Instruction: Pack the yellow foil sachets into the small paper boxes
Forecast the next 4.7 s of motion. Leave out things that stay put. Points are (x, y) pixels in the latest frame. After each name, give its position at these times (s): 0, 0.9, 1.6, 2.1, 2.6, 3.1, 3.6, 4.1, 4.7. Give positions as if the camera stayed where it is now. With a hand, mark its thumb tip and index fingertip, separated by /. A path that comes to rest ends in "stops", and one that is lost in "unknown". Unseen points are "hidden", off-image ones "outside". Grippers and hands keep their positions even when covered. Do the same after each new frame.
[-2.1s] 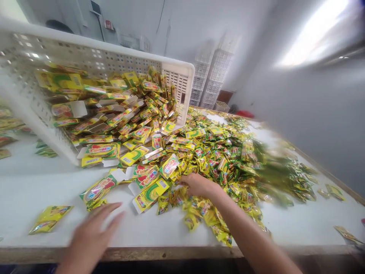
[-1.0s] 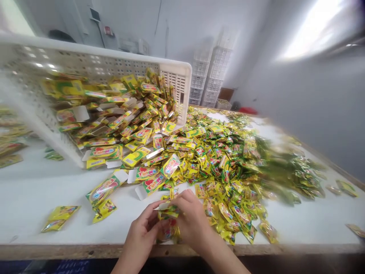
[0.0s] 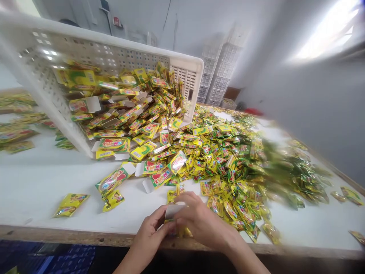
small yellow paper box: (174, 221) (175, 219) (182, 223) hidden hidden hidden hidden hidden hidden
small yellow paper box: hidden hidden hidden hidden (179, 197) (145, 199) (159, 204) (159, 204) (158, 208)
bunch of yellow foil sachets: hidden hidden hidden hidden hidden (190, 207) (198, 217) (194, 224) (186, 228)
left hand: (174, 218)/(178, 202) (168, 208)/(168, 200) unknown
right hand: (182, 216)/(176, 220) (177, 206)/(174, 203) (181, 226)/(179, 217) (230, 165)/(236, 155) (191, 197)/(186, 181) (191, 200)/(190, 191) (204, 207)/(199, 194) (195, 215)/(196, 212) (194, 231)/(185, 220)

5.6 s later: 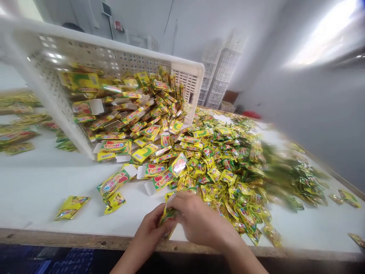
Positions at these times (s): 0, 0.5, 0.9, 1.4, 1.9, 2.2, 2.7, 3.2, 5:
small yellow paper box: (168, 221) (169, 221) (170, 221) (172, 226) (175, 219) (173, 223) (174, 233) (176, 226) hidden
bunch of yellow foil sachets: (170, 205) (169, 213) hidden hidden hidden hidden hidden hidden hidden
left hand: (175, 219)/(177, 214) (177, 221)/(178, 212) (177, 223)/(179, 215) (171, 213)/(177, 205) (168, 211)/(173, 202) (174, 219)/(178, 203) (175, 214)/(177, 205) (174, 220)/(181, 213) (184, 219)/(179, 219)
right hand: (181, 215)/(171, 210) (174, 216)/(174, 217) (166, 228)/(170, 228) (180, 220)/(177, 210) (187, 205)/(182, 205) (178, 218)/(176, 214) (181, 217)/(180, 211) (181, 219)/(183, 217) (182, 205)/(185, 213)

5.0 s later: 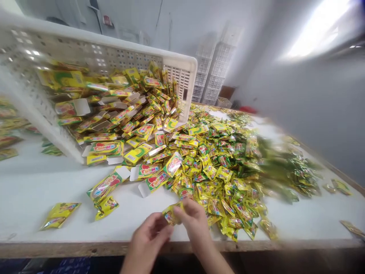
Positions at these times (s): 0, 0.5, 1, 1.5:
bunch of yellow foil sachets: (173, 214) (181, 214) (185, 198) (188, 197)
left hand: (176, 221)/(173, 220) (181, 215)/(181, 209) (157, 195)/(152, 189) unknown
right hand: (175, 206)/(179, 214) (190, 219)/(184, 203) (187, 195)/(190, 191) (187, 198)/(189, 195)

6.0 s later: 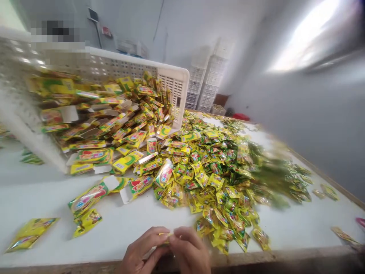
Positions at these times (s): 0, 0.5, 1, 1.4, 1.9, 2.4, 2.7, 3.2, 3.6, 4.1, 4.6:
small yellow paper box: (164, 174) (164, 174) (164, 174) (164, 174) (164, 174) (161, 175) (161, 176) (168, 227) (164, 243) (162, 245) (160, 240)
bunch of yellow foil sachets: hidden hidden (179, 217) (178, 218) (171, 222) (177, 234) (176, 252) (171, 215) (167, 227) hidden hidden
right hand: (175, 248)/(167, 245) (193, 190)/(192, 186) (180, 213)/(182, 210) (179, 216)/(181, 213) (172, 220)/(177, 216) (175, 235)/(173, 237) (175, 247)/(173, 241) (177, 213)/(171, 214) (175, 223)/(169, 222) (172, 230)/(168, 231) (166, 224)/(166, 222)

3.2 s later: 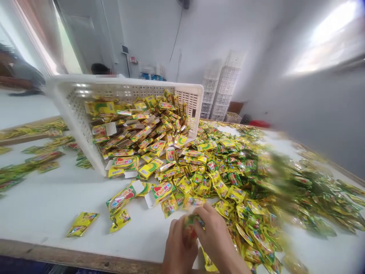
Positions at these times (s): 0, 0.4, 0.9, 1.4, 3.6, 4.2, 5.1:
small yellow paper box: (189, 232) (188, 246) (186, 247) (183, 243) hidden hidden hidden
small yellow paper box: (162, 191) (162, 191) (162, 191) (162, 191) (162, 191) (154, 208) (200, 241)
bunch of yellow foil sachets: (192, 221) (189, 231) hidden hidden hidden hidden hidden
bunch of yellow foil sachets: hidden hidden hidden hidden (176, 246) (182, 257) (202, 220)
left hand: (189, 236)/(189, 217) (194, 240)/(193, 239) (185, 234)/(192, 225) (184, 226)/(186, 219) (174, 227)/(180, 220) (152, 210)/(147, 205) (198, 233)/(199, 224)
right hand: (197, 219)/(192, 219) (196, 228)/(191, 227) (194, 235)/(190, 236) (188, 228)/(188, 226) (188, 235)/(180, 238) (186, 261)/(183, 257) (203, 222)/(205, 224)

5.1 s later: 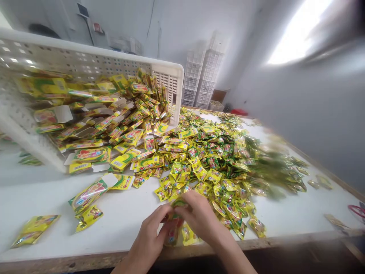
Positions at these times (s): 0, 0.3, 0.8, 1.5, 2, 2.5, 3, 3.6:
small yellow paper box: (173, 228) (171, 230) (170, 229) (164, 229) (165, 228) (162, 228) (165, 227) (167, 228)
bunch of yellow foil sachets: (179, 205) (176, 209) (172, 212) (165, 215) hidden hidden hidden hidden
left hand: (174, 219)/(176, 210) (178, 225)/(179, 219) (176, 228)/(178, 220) (175, 226)/(175, 220) (175, 234)/(176, 222) (174, 230)/(175, 221) (171, 228)/(175, 218) (168, 213)/(168, 204)
right hand: (180, 208)/(181, 210) (181, 211)/(177, 211) (176, 210)/(174, 212) (172, 210)/(173, 213) (167, 227)/(168, 226) (172, 224)/(166, 214) (176, 219)/(172, 219) (172, 211)/(166, 208)

